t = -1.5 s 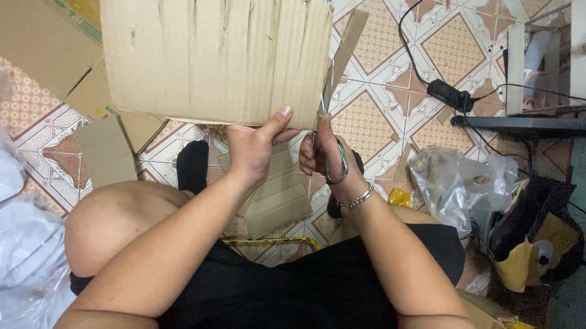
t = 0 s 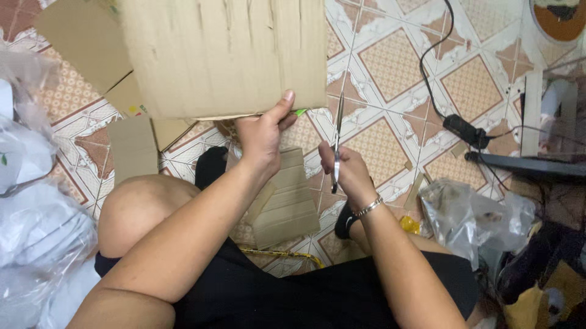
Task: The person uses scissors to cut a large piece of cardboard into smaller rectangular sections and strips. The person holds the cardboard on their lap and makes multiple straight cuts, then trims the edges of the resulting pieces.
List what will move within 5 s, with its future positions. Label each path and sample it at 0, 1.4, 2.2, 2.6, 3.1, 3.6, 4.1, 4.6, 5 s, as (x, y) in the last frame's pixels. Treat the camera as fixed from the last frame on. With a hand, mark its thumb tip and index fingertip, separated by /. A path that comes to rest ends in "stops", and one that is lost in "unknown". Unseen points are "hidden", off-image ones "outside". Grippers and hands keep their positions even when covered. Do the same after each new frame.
large creased cardboard sheet: (225, 50) (258, 54) (258, 60) (246, 49) (296, 68) (253, 55) (310, 75) (260, 64) (275, 60)
metal scissors: (337, 146) (329, 132) (328, 136) (324, 137) (423, 128) (409, 144) (407, 127) (339, 156) (329, 142)
cardboard strip: hidden (349, 64) (350, 73) (344, 62) (389, 100) (396, 119) (317, 195) stops
left hand: (288, 95)/(279, 89) (321, 110)/(315, 108) (321, 118)/(314, 108) (307, 104)/(299, 101) (334, 131)/(328, 118) (306, 111)/(303, 116) (329, 133)/(334, 130) (299, 105)/(293, 99) (313, 114)/(307, 109)
right hand: (321, 146)/(322, 164) (316, 139)/(318, 170) (319, 137)/(319, 175) (308, 148)/(320, 177) (363, 126)/(392, 140) (377, 132)/(390, 144) (354, 133)/(379, 146) (330, 155)/(327, 178) (319, 147)/(316, 171)

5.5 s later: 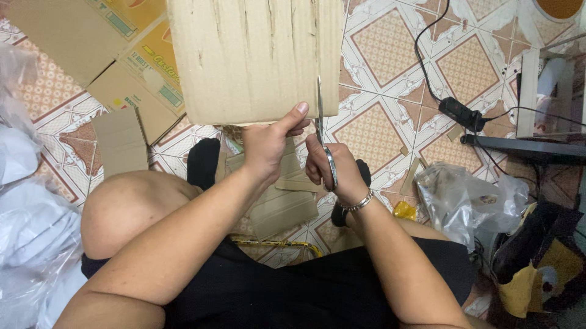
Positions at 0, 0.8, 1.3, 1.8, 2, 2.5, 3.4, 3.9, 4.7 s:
large creased cardboard sheet: (256, 55) (265, 58) (260, 59) (266, 65) (301, 78) (299, 79) (310, 72) (257, 59) (268, 69)
metal scissors: (320, 130) (326, 129) (322, 130) (380, 133) (415, 127) (400, 141) (399, 125) (324, 153) (326, 140)
cardboard strip: (330, 53) (342, 60) (331, 63) (336, 77) (371, 103) (359, 132) (301, 170) (301, 170) hidden
left hand: (303, 107)/(300, 104) (308, 117)/(304, 113) (304, 116)/(298, 110) (302, 119)/(289, 111) (324, 133)/(315, 120) (305, 116)/(309, 113) (318, 116)/(317, 106) (291, 95)/(285, 87) (306, 111)/(305, 107)
right hand: (310, 135)/(315, 172) (322, 132)/(316, 172) (312, 134)/(317, 177) (337, 153)/(358, 161) (353, 127)/(384, 137) (340, 137)/(350, 136) (347, 136)/(371, 148) (315, 164)/(313, 181) (316, 146)/(320, 182)

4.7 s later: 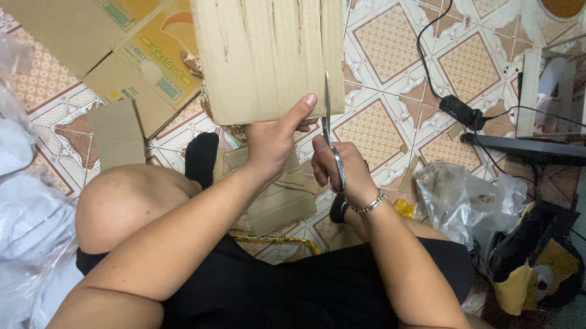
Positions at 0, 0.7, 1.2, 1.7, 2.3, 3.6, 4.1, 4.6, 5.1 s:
large creased cardboard sheet: (271, 55) (281, 61) (277, 62) (295, 75) (287, 62) (295, 46) (294, 50) (307, 56) (307, 60)
metal scissors: (328, 131) (333, 129) (330, 131) (390, 123) (377, 136) (332, 130) stops
cardboard strip: (335, 51) (347, 64) (342, 65) (353, 92) (340, 162) (298, 213) stops
cardboard strip: hidden hidden hidden hidden hidden hidden (344, 52) (359, 62) (358, 68)
left hand: (309, 99)/(308, 96) (315, 112)/(314, 112) (311, 111)/(310, 111) (314, 123)/(308, 113) (311, 105)/(307, 102) (309, 99)/(305, 83) (308, 101)/(304, 88) (317, 110)/(313, 101) (315, 112)/(312, 103)
right hand: (318, 137)/(321, 174) (327, 135)/(324, 176) (316, 137)/(321, 176) (346, 135)/(373, 144) (345, 144)/(365, 159) (325, 140)/(319, 164) (315, 141)/(321, 176) (330, 137)/(322, 175) (330, 134)/(321, 175)

